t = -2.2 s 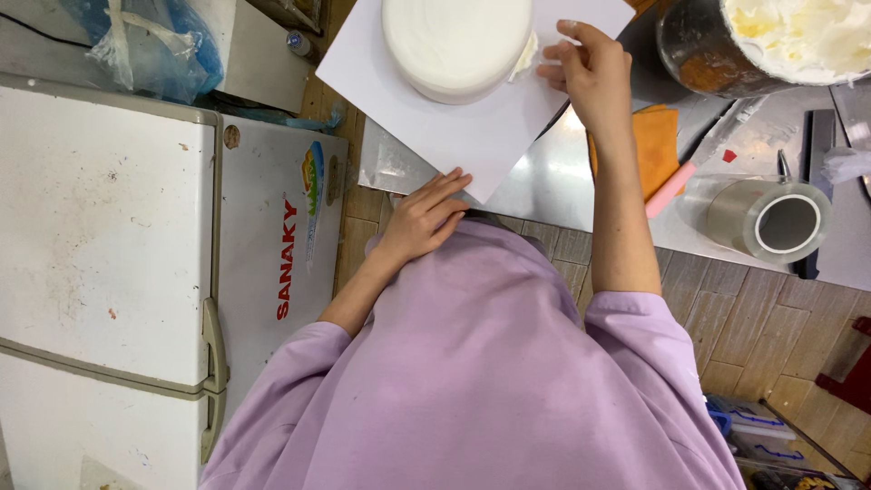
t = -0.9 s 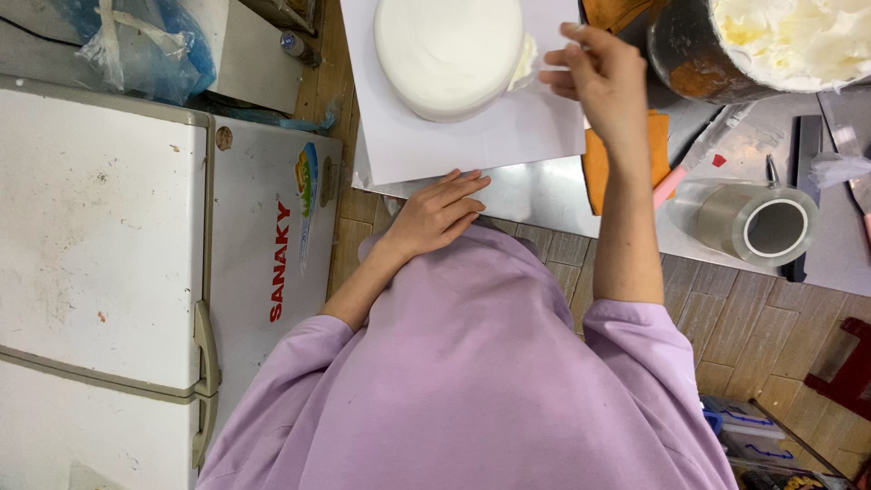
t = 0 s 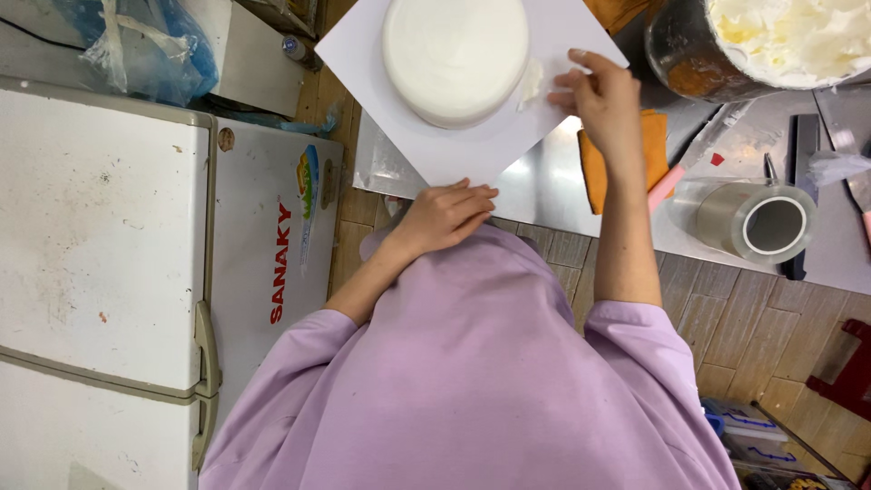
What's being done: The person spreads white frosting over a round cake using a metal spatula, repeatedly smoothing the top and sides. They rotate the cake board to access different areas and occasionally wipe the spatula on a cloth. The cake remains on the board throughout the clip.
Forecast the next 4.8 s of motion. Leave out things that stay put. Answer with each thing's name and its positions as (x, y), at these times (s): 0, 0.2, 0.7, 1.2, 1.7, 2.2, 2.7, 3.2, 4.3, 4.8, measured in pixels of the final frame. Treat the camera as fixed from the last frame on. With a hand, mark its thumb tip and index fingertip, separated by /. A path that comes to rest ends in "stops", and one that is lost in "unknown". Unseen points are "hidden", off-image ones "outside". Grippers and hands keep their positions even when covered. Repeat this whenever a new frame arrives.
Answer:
white frosted round cake on square white board: (456, 54) (460, 56) (468, 57) (472, 58) (478, 55) (482, 53) (490, 52) (493, 49) (494, 40) (483, 36)
clear plastic frosting scraper: (542, 84) (537, 81) (542, 87) (548, 89) (556, 95) (565, 88) (582, 84) (583, 82) (597, 72) (580, 72)
left hand: (486, 215)/(487, 208) (499, 223)/(501, 215) (488, 216)/(490, 209) (477, 210)/(478, 203) (466, 211)/(468, 206) (478, 221)/(477, 217) (468, 214)/(470, 208) (473, 217)/(474, 210) (485, 214)/(488, 204) (477, 207)/(480, 199)
right hand: (577, 68)/(571, 48) (572, 65)/(565, 44) (578, 69)/(570, 49) (584, 78)/(579, 55) (595, 83)/(589, 62) (600, 81)/(597, 57) (620, 75)/(615, 52) (621, 81)/(619, 57) (629, 83)/(633, 54) (620, 76)/(628, 40)

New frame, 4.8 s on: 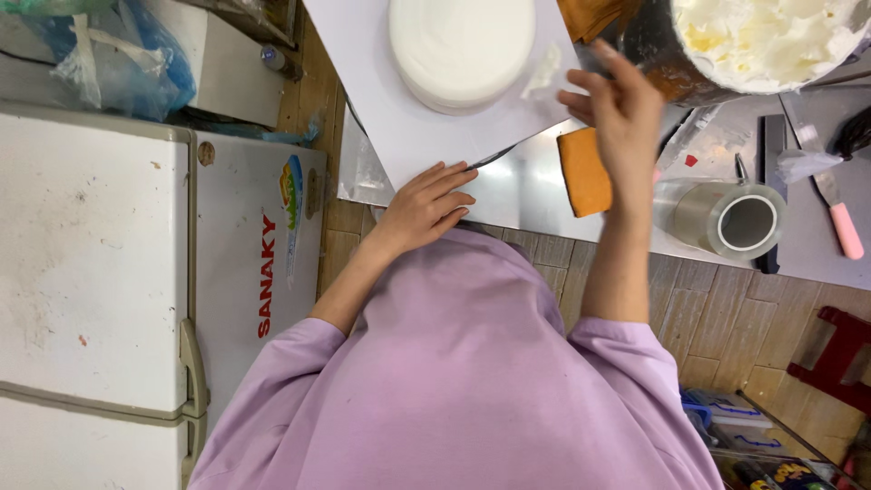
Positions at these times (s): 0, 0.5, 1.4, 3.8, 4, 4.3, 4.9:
white frosted round cake on square white board: (463, 42) (438, 22) (449, 20) (444, 19) (441, 19) (453, 27) (427, 26)
clear plastic frosting scraper: (558, 75) outside hidden hidden hidden hidden hidden
folded orange cloth: (588, 170) (588, 170) (588, 170) (588, 170) (588, 170) (588, 170) (583, 148)
left hand: (465, 209)/(467, 202) (470, 206)/(470, 200) (474, 202)/(473, 199) (476, 200)/(475, 197) (476, 199)/(475, 196) (482, 201)/(481, 196) (450, 202)/(448, 198)
right hand: (597, 78)/(603, 43) outside outside/(864, 54) unknown

